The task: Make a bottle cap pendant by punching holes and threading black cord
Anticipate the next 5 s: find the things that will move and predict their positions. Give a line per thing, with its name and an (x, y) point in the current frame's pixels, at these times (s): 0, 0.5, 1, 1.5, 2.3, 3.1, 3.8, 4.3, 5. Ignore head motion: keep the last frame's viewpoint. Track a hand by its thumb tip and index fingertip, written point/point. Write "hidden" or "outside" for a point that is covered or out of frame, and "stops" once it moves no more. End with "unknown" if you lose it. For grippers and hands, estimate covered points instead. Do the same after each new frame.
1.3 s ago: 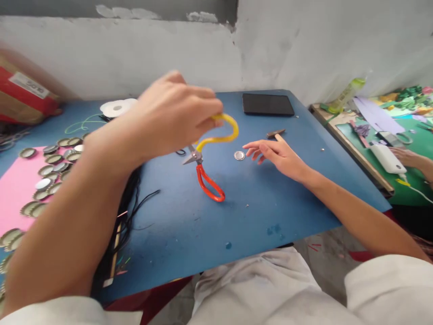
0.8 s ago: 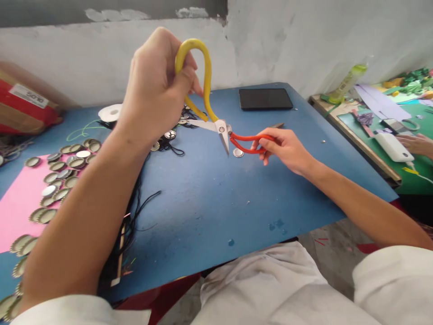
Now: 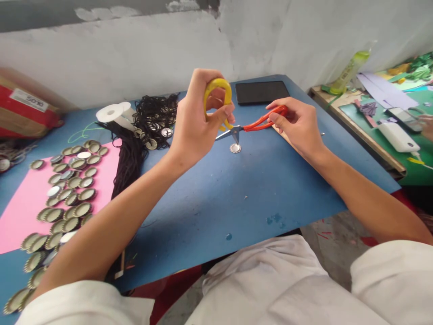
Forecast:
left hand: (236, 104)/(228, 89) (235, 104)/(230, 88) (241, 105)/(231, 91) (243, 107)/(235, 92) (245, 108)/(237, 90) (246, 108)/(236, 91) (246, 107)/(235, 90) (245, 107)/(236, 88) (228, 115)/(229, 86)

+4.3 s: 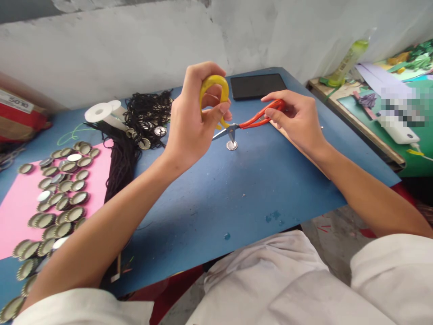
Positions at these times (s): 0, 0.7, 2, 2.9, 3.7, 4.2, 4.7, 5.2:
wooden-handled hammer: (296, 147) (296, 147) (303, 144) (323, 110) (330, 92) (293, 138) (333, 69) (305, 111)
left hand: (238, 101)/(228, 80) (222, 110)/(222, 78) (207, 87)/(220, 73) (212, 91)/(220, 74) (210, 86)/(213, 75) (205, 90)/(213, 76) (203, 93)/(212, 75) (206, 95)/(210, 76)
right hand: (261, 111)/(260, 104) (262, 113)/(260, 109) (322, 166)/(316, 157) (338, 154)/(327, 132) (340, 151)/(333, 118) (321, 160)/(309, 136) (336, 142)/(325, 118) (334, 146)/(323, 121)

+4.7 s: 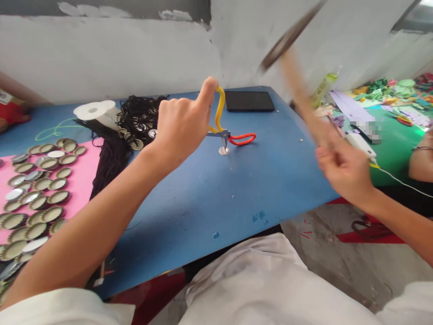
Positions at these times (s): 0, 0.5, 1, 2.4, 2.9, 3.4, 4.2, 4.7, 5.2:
scissors with red and yellow handles: (225, 135) (224, 135) (225, 135) (253, 172) (257, 179) (257, 141) (252, 149) (257, 142) (258, 135)
silver bottle cap: (224, 151) (224, 151) (224, 151) hidden hidden hidden (225, 125) (223, 124) (225, 131)
wooden-handled hammer: (302, 99) (285, 127) (288, 135) (309, 154) stops
left hand: (201, 105)/(209, 90) (204, 106)/(208, 91) (206, 107)/(209, 91) (246, 169)/(270, 168) (254, 184)/(280, 179) (226, 131)/(251, 112) (225, 123)/(229, 129) (221, 130)/(216, 143) (223, 135)/(220, 151)
right hand: (309, 153)/(301, 134) (308, 156)/(300, 136) (317, 159)/(304, 144) unknown

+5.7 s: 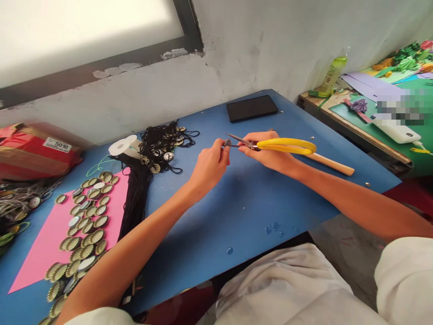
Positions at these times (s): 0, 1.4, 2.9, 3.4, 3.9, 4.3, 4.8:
scissors with red and yellow handles: (260, 145) (263, 157) (262, 148) (262, 150) (260, 158) (261, 157) (259, 162)
silver bottle cap: (227, 144) (229, 154) (225, 149) (228, 143) stops
left hand: (228, 148)/(229, 156) (233, 149)/(236, 156) (224, 151)/(231, 148) (229, 145)/(233, 139) stops
right hand: (239, 148)/(242, 150) (245, 156)/(239, 159) (232, 147)/(235, 154) (237, 145)/(238, 152) (239, 150)/(239, 156) (241, 148)/(236, 154) (240, 150)/(232, 152)

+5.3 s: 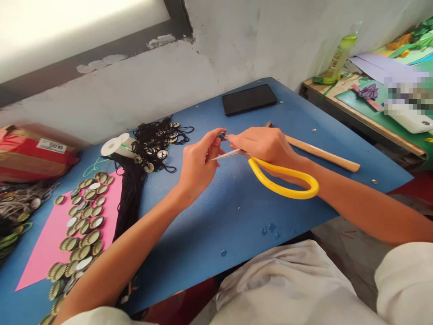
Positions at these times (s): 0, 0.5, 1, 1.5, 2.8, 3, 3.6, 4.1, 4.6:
scissors with red and yellow handles: (253, 162) (254, 166) (247, 170) (248, 169) (249, 166) (248, 173) (245, 186) (245, 190) (251, 168)
silver bottle cap: (223, 135) (223, 142) (220, 145) (218, 145) (222, 146) (221, 149) (220, 159) (223, 164) (221, 143)
left hand: (219, 142)/(227, 135) (224, 145)/(229, 139) (219, 150)/(227, 143) (216, 152)/(225, 143) (214, 151)/(228, 149) (212, 154)/(227, 150) (217, 157)/(227, 164) (220, 161)/(230, 165) (218, 142)/(225, 143)
right hand: (234, 147)/(227, 147) (239, 150)/(232, 155) (231, 152)/(232, 154) (226, 155)/(228, 158) (229, 156)/(237, 165) (233, 160)/(233, 165) (237, 163)/(228, 166) (241, 165)/(233, 171) (233, 154)/(235, 160)

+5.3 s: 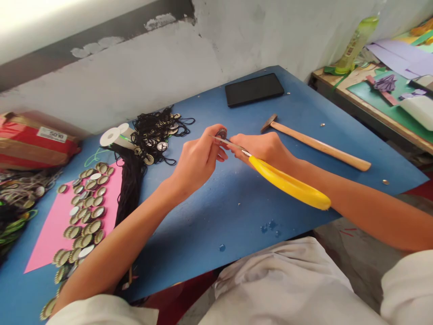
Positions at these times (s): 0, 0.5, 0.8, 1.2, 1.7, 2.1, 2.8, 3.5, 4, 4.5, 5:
scissors with red and yellow handles: (254, 160) (251, 160) (251, 164) (248, 177) (247, 186) (245, 198) (266, 138) (271, 119) (251, 137) (225, 136) (246, 111)
silver bottle cap: (221, 134) (222, 134) (221, 137) (223, 141) (225, 150) (226, 170) (220, 156) hidden hidden (228, 165) (230, 164)
left hand: (217, 141)/(226, 134) (218, 146)/(227, 139) (216, 148)/(227, 141) (218, 148)/(229, 146) (217, 158)/(227, 159) (210, 177)/(216, 182) (218, 151)/(226, 144) (235, 154)/(241, 155) (245, 173)/(257, 175) (206, 125)/(219, 132) (224, 167)/(225, 171)
right hand: (231, 147)/(236, 155) (229, 149)/(232, 157) (232, 154)/(234, 161) (238, 155)/(233, 158) (242, 158)/(233, 162) (236, 177)/(237, 181) (234, 140)/(242, 148) (240, 110)/(240, 125) (239, 113)/(232, 145) (232, 151)/(224, 139) (246, 114)/(243, 119)

